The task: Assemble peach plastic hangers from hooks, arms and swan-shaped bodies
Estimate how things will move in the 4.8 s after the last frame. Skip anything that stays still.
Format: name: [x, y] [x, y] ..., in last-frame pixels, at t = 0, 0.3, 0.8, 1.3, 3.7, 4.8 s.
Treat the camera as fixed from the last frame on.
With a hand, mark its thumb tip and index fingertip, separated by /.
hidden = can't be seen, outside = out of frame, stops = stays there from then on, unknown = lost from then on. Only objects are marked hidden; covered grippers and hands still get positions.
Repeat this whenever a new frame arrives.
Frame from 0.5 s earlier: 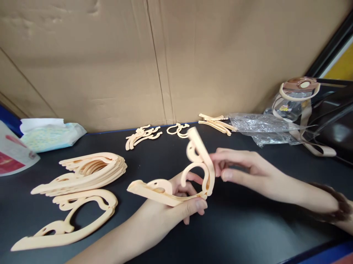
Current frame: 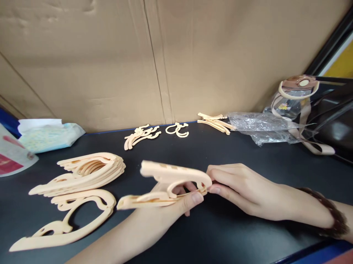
peach folding plastic hanger: [176, 187] [193, 168] [193, 167] [199, 184] [65, 230] [65, 230]
left hand: [202, 189]/[201, 186] [194, 176]/[194, 181] [192, 176]/[174, 150] [208, 220]/[200, 161] [130, 159]/[134, 148] [149, 147]/[161, 145]
right hand: [210, 187]/[210, 194] [218, 159]/[228, 172] [213, 158]/[223, 171] [210, 164]/[221, 179] [207, 184]/[211, 193] [180, 134]/[185, 135]

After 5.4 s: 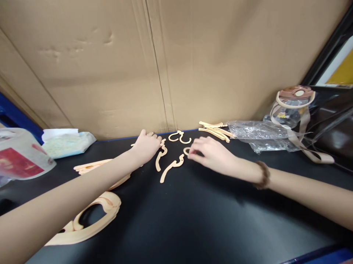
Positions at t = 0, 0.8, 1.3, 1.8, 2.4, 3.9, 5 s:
peach plastic hook: [186, 151] [199, 174] [200, 176] [198, 178] [199, 192] [187, 175] [192, 153]
peach swan-shaped hanger body: [172, 166] [196, 169] [199, 169] [199, 175] [203, 207] stops
peach swan-shaped hanger body: [162, 143] [189, 167] [193, 169] [189, 170] hidden hidden [178, 196]
peach curved hanger arm: hidden hidden [213, 138] [200, 160] [193, 165] hidden [192, 173]
peach curved hanger arm: hidden hidden [215, 144] [210, 163] [204, 190] stops
left hand: [159, 144]/[156, 144] [191, 190]/[193, 171] [194, 190]/[198, 183] [190, 186]/[198, 187] [184, 187]/[196, 194] [190, 185]/[190, 175] [185, 173]/[185, 189]
right hand: [188, 155]/[192, 159] [217, 140]/[221, 140] [215, 140]/[219, 142] [217, 163]/[202, 159] [206, 171]/[199, 162] [193, 199]/[198, 202] [199, 161]/[193, 161]

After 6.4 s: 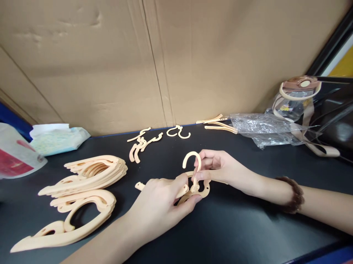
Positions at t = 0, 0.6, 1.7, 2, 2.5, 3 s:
peach plastic hook: [197, 163] [198, 167] [196, 174] [197, 173] [199, 171] [200, 171]
peach curved hanger arm: [163, 191] [168, 192] [162, 193] [161, 191] [159, 186] [158, 183]
left hand: [193, 195]/[182, 200] [199, 199]/[196, 198] [194, 196]/[183, 206] [193, 195]/[180, 203] [191, 191]/[176, 201] [190, 188]/[174, 197]
right hand: [194, 177]/[197, 170] [196, 183]/[198, 172] [190, 192]/[199, 188] [190, 193]/[201, 188] [190, 189]/[202, 185] [189, 190]/[205, 184]

